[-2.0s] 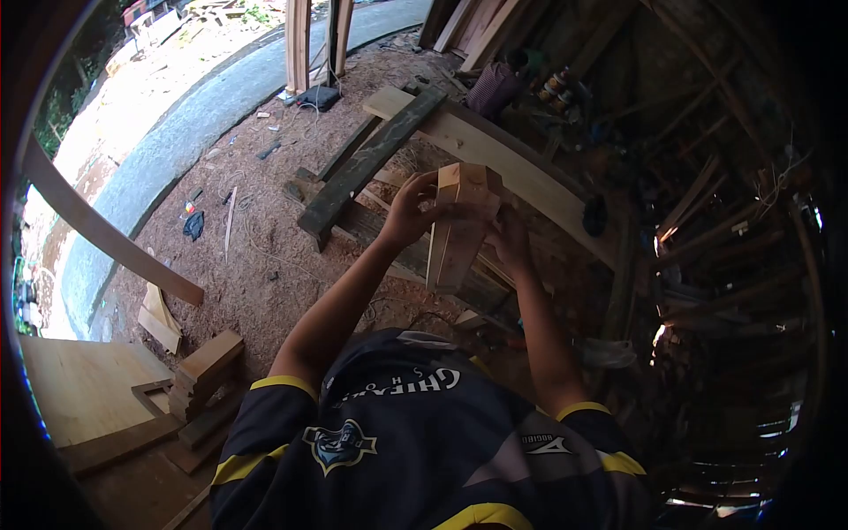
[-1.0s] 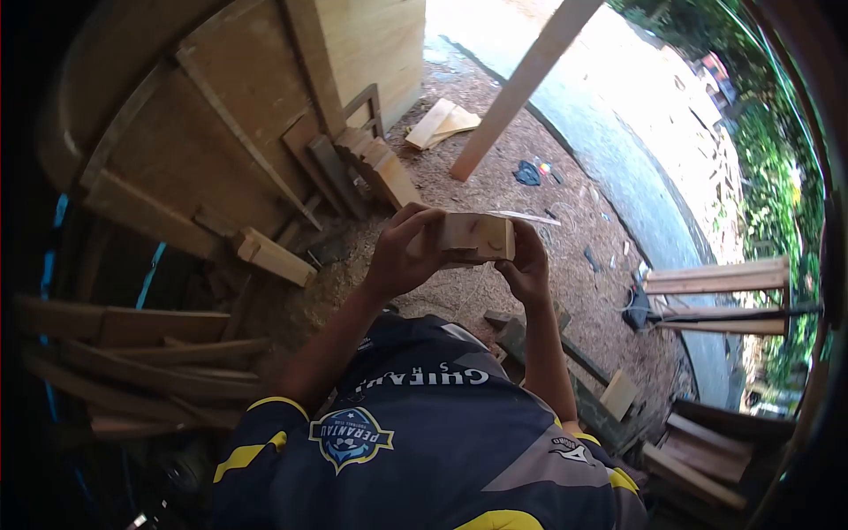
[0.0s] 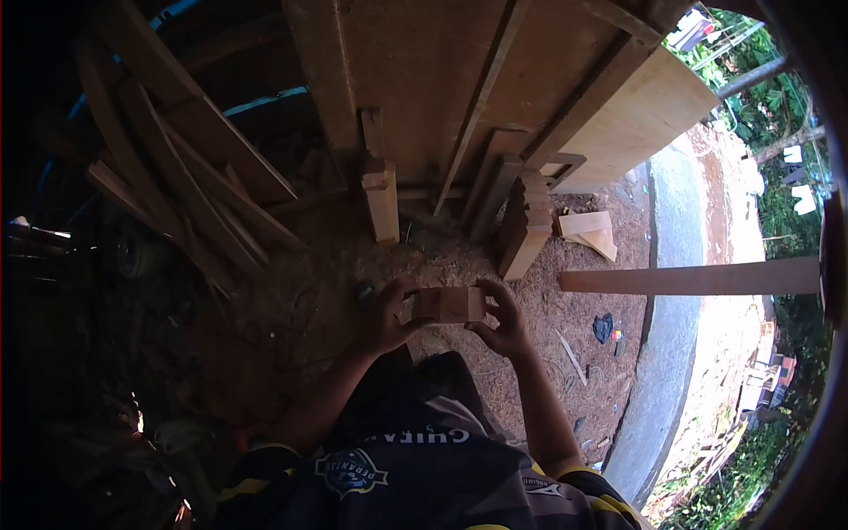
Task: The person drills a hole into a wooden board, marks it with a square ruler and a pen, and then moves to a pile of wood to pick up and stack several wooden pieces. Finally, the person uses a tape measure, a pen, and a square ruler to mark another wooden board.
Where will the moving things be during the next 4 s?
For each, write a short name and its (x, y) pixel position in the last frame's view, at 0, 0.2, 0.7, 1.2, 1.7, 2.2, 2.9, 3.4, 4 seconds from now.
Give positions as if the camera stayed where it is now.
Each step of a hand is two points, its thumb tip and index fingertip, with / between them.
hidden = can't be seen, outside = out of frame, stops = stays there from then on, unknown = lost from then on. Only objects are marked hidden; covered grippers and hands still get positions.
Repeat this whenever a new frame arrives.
bundle of notched wooden pieces: (447, 305) (416, 278) (404, 237) (426, 217) (415, 199) (414, 193) (408, 188) stops
bundle of notched wooden pieces: (380, 201) (380, 201) (380, 201) (380, 201) (380, 201) (380, 195) (382, 202) (375, 242) (362, 232)
long rough-ended plank: (372, 135) (372, 135) (372, 135) (372, 135) (372, 135) (372, 135) (372, 135) (375, 152) (421, 138)
left hand: (428, 319)/(422, 287) (395, 273)/(388, 248) (385, 222)/(383, 200) (410, 203)/(407, 184) (402, 187)/(398, 175) (379, 174)/(371, 157) (376, 183)/(372, 168) (363, 228)/(358, 205) (352, 221)/(345, 198)
right hand: (464, 327)/(480, 282) (421, 273)/(429, 239) (415, 223)/(414, 197) (434, 204)/(437, 180) (424, 183)/(423, 159) (417, 165)/(410, 152) (405, 150)/(405, 141) (376, 149)/(382, 139) (424, 153)/(426, 143)

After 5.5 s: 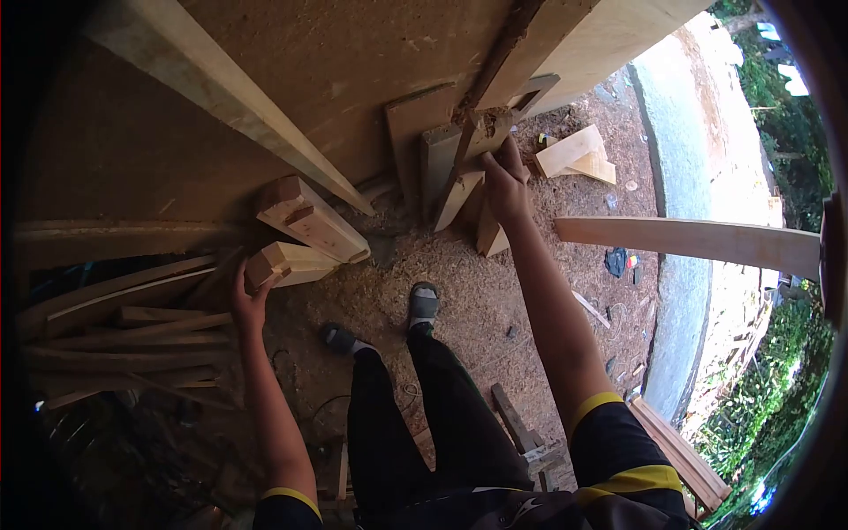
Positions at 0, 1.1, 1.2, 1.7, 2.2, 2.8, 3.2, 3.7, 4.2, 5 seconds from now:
bundle of notched wooden pieces: (313, 220) (312, 232) (313, 233) (326, 241) (331, 222) (329, 222) (327, 221) (329, 220) (326, 223) (321, 219)
bundle of notched wooden pieces: (292, 264) (275, 258) (275, 256) (282, 254) (284, 248) (282, 238) (281, 234) stops
long rough-ended plank: (468, 166) (444, 160) stops
left hand: (269, 281)/(245, 258) (253, 271)/(231, 245) (253, 269)/(233, 241) (261, 261)/(241, 237) (265, 260)/(243, 234) (260, 253)/(245, 231) (259, 253)/(247, 231) (243, 227)/(238, 204) (240, 235)/(232, 214) (246, 242)/(233, 222)
right hand: (481, 155)/(483, 125) (280, 226)/(262, 198) (279, 226)/(261, 196) (302, 239)/(281, 224) (311, 230)/(290, 211) (300, 226)/(287, 208) (306, 227)/(290, 208) (303, 226)/(290, 210) (305, 229)/(281, 211) (297, 211)/(270, 191)

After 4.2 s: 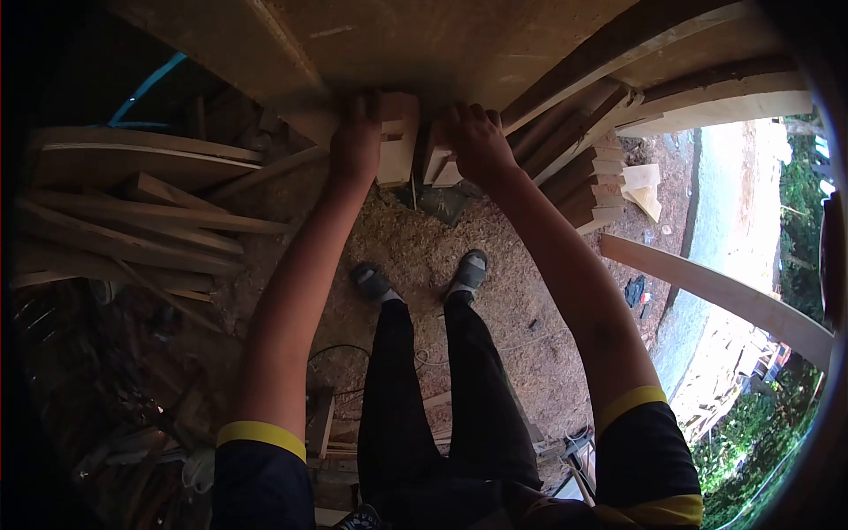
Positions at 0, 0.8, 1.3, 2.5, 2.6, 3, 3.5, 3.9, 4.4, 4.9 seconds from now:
bundle of notched wooden pieces: (394, 138) (394, 136) (394, 135) (385, 156) stops
left hand: (372, 120)/(378, 92) (369, 132)/(368, 103) (372, 130)/(368, 104) (353, 340)/(342, 323) (353, 365)/(341, 350) (400, 473)/(387, 462) (393, 529)/(381, 524) (355, 525)/(346, 514) (267, 510)/(264, 499) (228, 513)/(226, 506)
right hand: (461, 143)/(447, 113) (446, 123)/(428, 90) (444, 117)/(438, 89) (480, 322)/(486, 290) (474, 343)/(473, 316) (532, 448)/(531, 434) (555, 481)/(553, 472) outside (264, 484)/(250, 470) (147, 471)/(141, 463)

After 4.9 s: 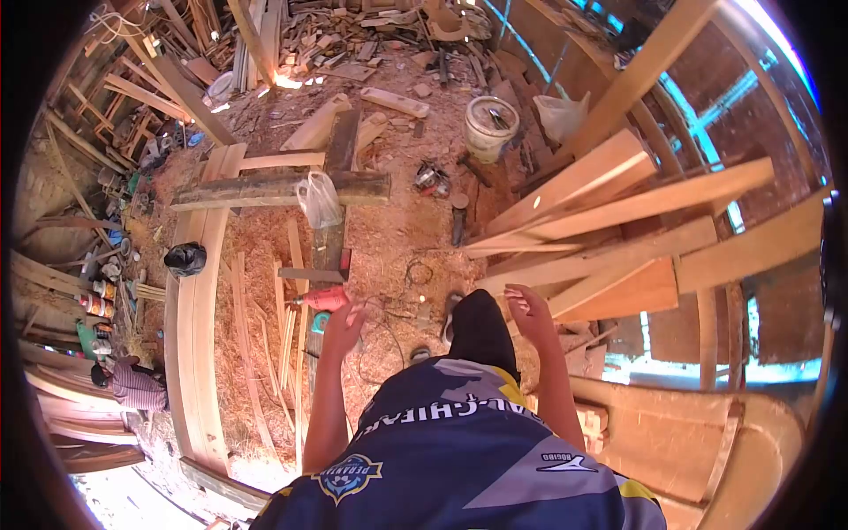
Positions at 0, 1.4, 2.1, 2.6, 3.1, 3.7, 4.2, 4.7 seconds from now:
stack of pale notched boards: (315, 123) (315, 123) (315, 123) (315, 123) (320, 120) (330, 116) (336, 71) (342, 92)
left hand: (365, 314)/(360, 304) (382, 94)/(383, 92) (340, 60)/(340, 59) (331, 93)/(325, 90) (320, 122)/(306, 112) (323, 116)/(317, 107) (334, 62)/(319, 56) (349, 72)/(319, 77)
right hand: (511, 300)/(510, 287) (482, 81)/(478, 79) (446, 21)/(442, 17) (367, 59)/(364, 56) (331, 102)/(322, 92) (340, 99)/(330, 91) (351, 44)/(332, 39) (333, 55)/(304, 64)

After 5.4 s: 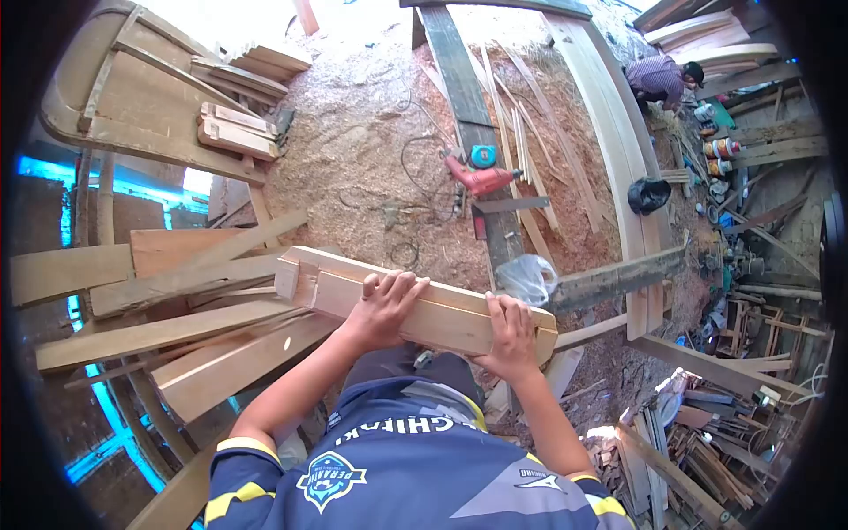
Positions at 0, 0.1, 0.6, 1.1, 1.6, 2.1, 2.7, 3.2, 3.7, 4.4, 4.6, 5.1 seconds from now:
stack of pale notched boards: (416, 306) (406, 286) (372, 203) (435, 63) (453, 49) (450, 47) (454, 48) (455, 51) (451, 50) (463, 50) (457, 50) (450, 47)
left hand: (409, 331)/(425, 281) (401, 312)/(409, 258) (354, 226)/(353, 155) (426, 53)/(454, 30) (444, 38)/(474, 33) (443, 37)/(472, 33) (448, 38)/(476, 33) (446, 39)/(476, 34) (443, 34)/(470, 38) (458, 35)/(472, 28) (451, 36)/(466, 30) (445, 33)/(460, 27)
right hand: (471, 349)/(492, 293) (466, 324)/(486, 265) (429, 214)/(434, 144) (455, 72)/(483, 50) (459, 58)/(487, 50) (457, 57)/(486, 50) (457, 57)/(488, 52) (455, 58)/(486, 52) (450, 58)/(479, 57) (469, 54)/(485, 50) (469, 53)/(480, 49) (465, 47)/(473, 46)

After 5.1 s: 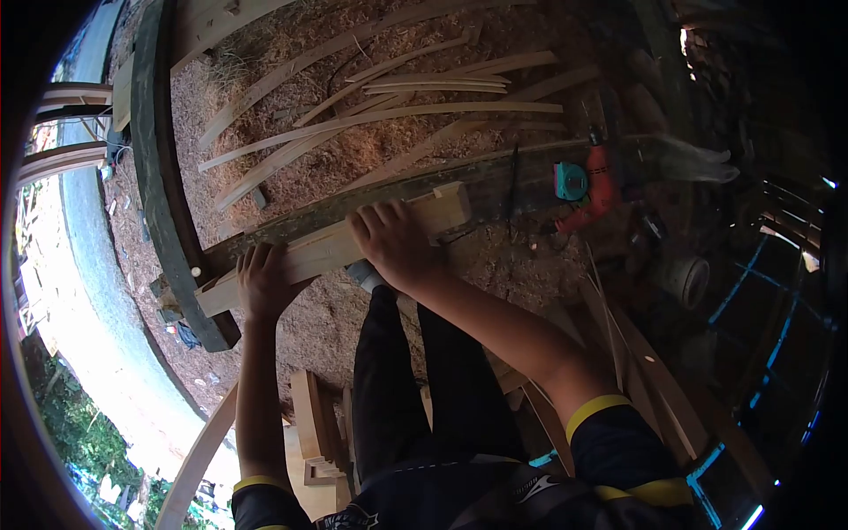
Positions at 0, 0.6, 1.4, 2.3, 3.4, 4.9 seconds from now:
teal tape measure: (570, 182) (570, 182) (570, 182) (570, 182) (591, 194) (273, 521)
left hand: (311, 273)/(285, 245) (306, 277)/(281, 251) (312, 280)/(282, 254) (368, 387)/(361, 370) (484, 335)/(477, 314) outside/(291, 498)
right hand: (361, 234)/(358, 216) (374, 245)/(360, 220) (390, 258)/(380, 212) (611, 413)/(631, 401) (574, 222)/(602, 175) outside/(311, 523)

